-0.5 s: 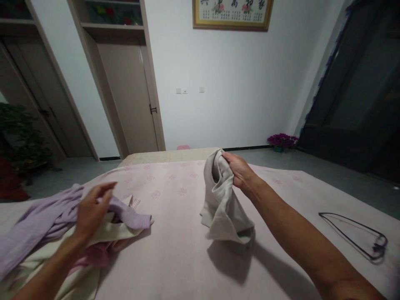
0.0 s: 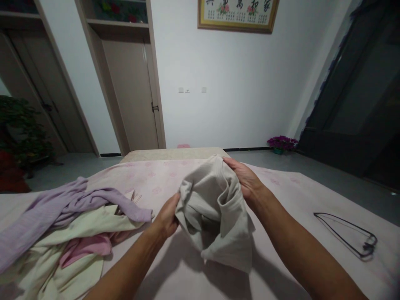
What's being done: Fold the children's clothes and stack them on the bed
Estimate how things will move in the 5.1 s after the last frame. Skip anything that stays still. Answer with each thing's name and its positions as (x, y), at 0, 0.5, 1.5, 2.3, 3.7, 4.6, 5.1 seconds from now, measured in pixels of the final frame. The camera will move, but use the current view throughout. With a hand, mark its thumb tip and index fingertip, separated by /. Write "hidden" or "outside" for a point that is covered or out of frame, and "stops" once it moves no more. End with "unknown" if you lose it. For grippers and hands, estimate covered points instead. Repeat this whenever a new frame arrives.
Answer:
light grey ribbed long-sleeve shirt: (216, 212) (169, 201) (108, 187) (108, 187) (108, 187) (117, 182) (203, 237)
right hand: (215, 159)/(211, 163) (220, 207)/(221, 203) (232, 216)/(232, 207) (243, 213)/(247, 204) (244, 214)/(247, 205) (244, 213)/(247, 205) (219, 211)/(215, 204)

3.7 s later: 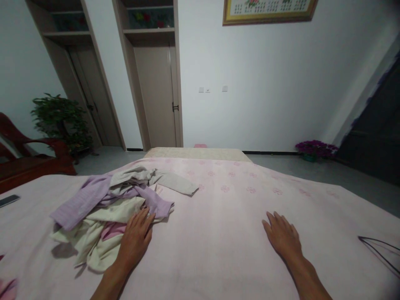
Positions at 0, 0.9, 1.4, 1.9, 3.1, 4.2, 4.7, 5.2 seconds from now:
lavender child's top: (93, 195) (93, 195) (93, 195) (101, 190) (97, 189) stops
light grey ribbed long-sleeve shirt: (139, 178) (145, 176) (222, 239) (218, 241) (210, 240) (204, 245) (210, 199) (232, 227)
left hand: (148, 227)/(156, 214) (140, 175)/(139, 170) (206, 229)/(210, 224) (151, 210)/(159, 206) (215, 243)/(216, 234) (187, 264)/(189, 265) unknown
right hand: (266, 223)/(269, 215) (266, 223)/(269, 215) (239, 216)/(235, 208) (235, 226)/(232, 215) (223, 217)/(213, 213) (221, 198)/(220, 196) (267, 168)/(274, 168) (272, 164)/(274, 165)

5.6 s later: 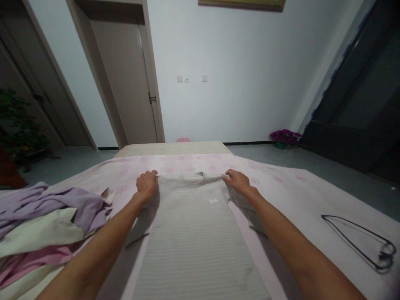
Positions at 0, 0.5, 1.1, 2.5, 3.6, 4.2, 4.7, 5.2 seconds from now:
light grey ribbed long-sleeve shirt: (194, 242) (201, 241) stops
left hand: (158, 178)/(159, 175) (185, 207)/(185, 196) stops
right hand: (226, 178)/(227, 177) (251, 201)/(259, 204) (267, 187)/(260, 180) (226, 198)/(225, 189) (193, 188)/(193, 183) (209, 184)/(211, 177) (236, 188)/(241, 181) (267, 194)/(272, 189)

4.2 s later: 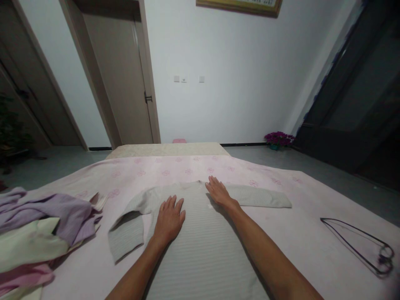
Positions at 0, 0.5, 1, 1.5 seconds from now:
right hand: (207, 187)/(209, 179) (234, 190)/(240, 183) (266, 196)/(271, 191) (270, 197)/(274, 191)

